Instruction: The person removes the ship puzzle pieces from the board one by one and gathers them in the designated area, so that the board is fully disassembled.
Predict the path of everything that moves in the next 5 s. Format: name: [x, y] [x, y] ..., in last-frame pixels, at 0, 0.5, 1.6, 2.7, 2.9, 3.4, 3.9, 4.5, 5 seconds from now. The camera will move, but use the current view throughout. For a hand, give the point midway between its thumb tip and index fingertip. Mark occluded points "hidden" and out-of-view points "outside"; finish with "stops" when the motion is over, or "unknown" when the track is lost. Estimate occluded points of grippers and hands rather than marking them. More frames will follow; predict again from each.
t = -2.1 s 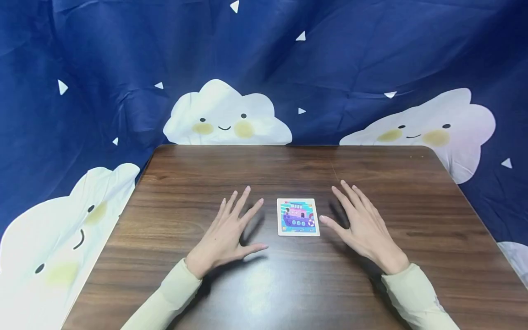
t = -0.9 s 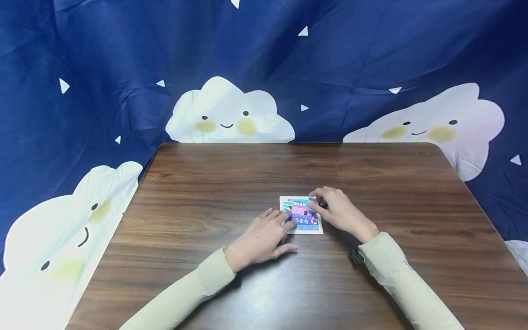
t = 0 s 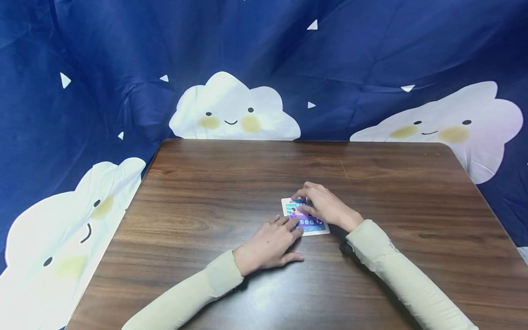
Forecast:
white square puzzle board: [305, 216] [304, 217] [304, 217] [293, 216] stops
teal and white corner puzzle piece: [290, 206] [291, 206] [296, 204] [320, 198] stops
blue ship-cabin puzzle piece: [298, 211] [298, 211] [298, 211] [298, 211] [298, 211] [298, 211] [298, 211] [283, 207] [286, 208]
left hand: [309, 243] [307, 245] [304, 246] [294, 244] stops
right hand: [301, 204] [301, 205] [306, 202] [327, 197] [328, 197] [323, 193] [303, 192] [292, 200] [291, 205]

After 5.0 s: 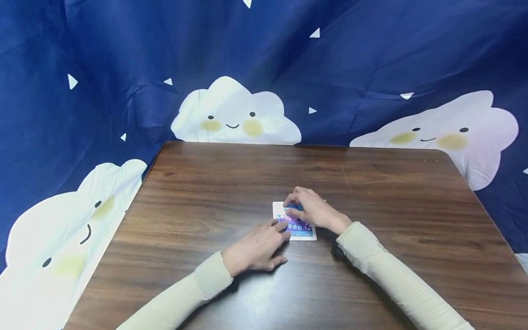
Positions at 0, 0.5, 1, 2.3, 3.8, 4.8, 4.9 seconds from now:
blue ship-cabin puzzle piece: [293, 208] [293, 208] [294, 208] [295, 207] [333, 196] [337, 201] [336, 203]
right hand: [292, 209] [293, 210] [294, 211] [294, 209] [336, 196] stops

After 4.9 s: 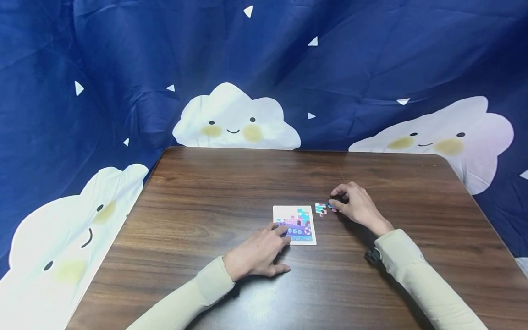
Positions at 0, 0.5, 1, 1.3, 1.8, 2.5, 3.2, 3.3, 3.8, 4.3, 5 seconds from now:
left hand: [295, 255] [294, 256] [294, 256] [294, 256] [294, 255] [294, 255] [294, 256] [294, 256] [294, 257] [295, 255] [308, 242]
right hand: [338, 199] [324, 195] [309, 207] [308, 211] stops

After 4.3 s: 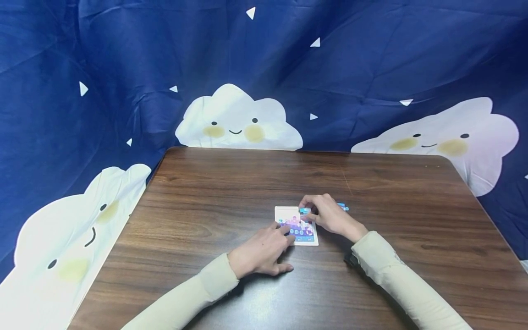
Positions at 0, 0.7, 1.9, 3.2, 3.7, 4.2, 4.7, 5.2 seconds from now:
sky-blue corner puzzle piece: [305, 212] [306, 212] [346, 200] [355, 207] stops
left hand: [297, 256] [310, 243] [311, 242] [310, 243] [306, 246] [306, 254] stops
right hand: [307, 214] [309, 214] [347, 199] [359, 201] [343, 194] [313, 200] [295, 212] [292, 219]

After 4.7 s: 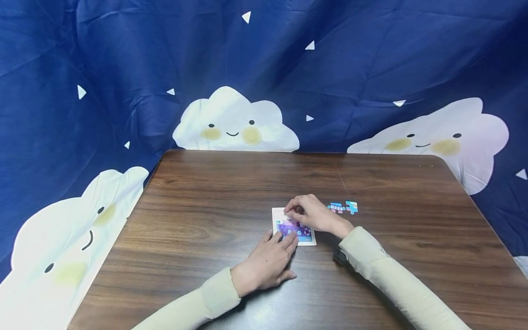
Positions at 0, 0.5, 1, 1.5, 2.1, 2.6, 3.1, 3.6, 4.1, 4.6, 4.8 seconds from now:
purple and blue ship-bow puzzle piece: [282, 226] [282, 226] [283, 226] [282, 226] [283, 226] [283, 225] [285, 224] [292, 223] [308, 218] [323, 222] [327, 224]
right hand: [293, 212] [290, 219] [288, 219] [287, 221] [287, 221] [287, 221] [290, 218] [295, 218] [313, 214] [328, 217] [332, 220]

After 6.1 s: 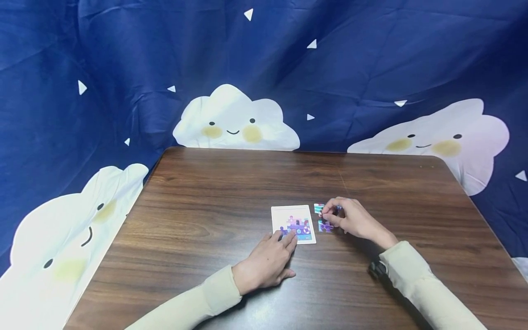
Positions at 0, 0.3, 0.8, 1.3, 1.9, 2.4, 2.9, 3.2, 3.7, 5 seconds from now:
pink and purple ship-hull puzzle piece: [293, 223] [293, 223] [293, 223] [293, 223] [293, 223] [293, 223] [294, 223] [294, 223] [298, 221] [331, 218]
right hand: [330, 216] [325, 204] [307, 205] [300, 213] [299, 216] [299, 216] [299, 216] [299, 217] [302, 216] [339, 212]

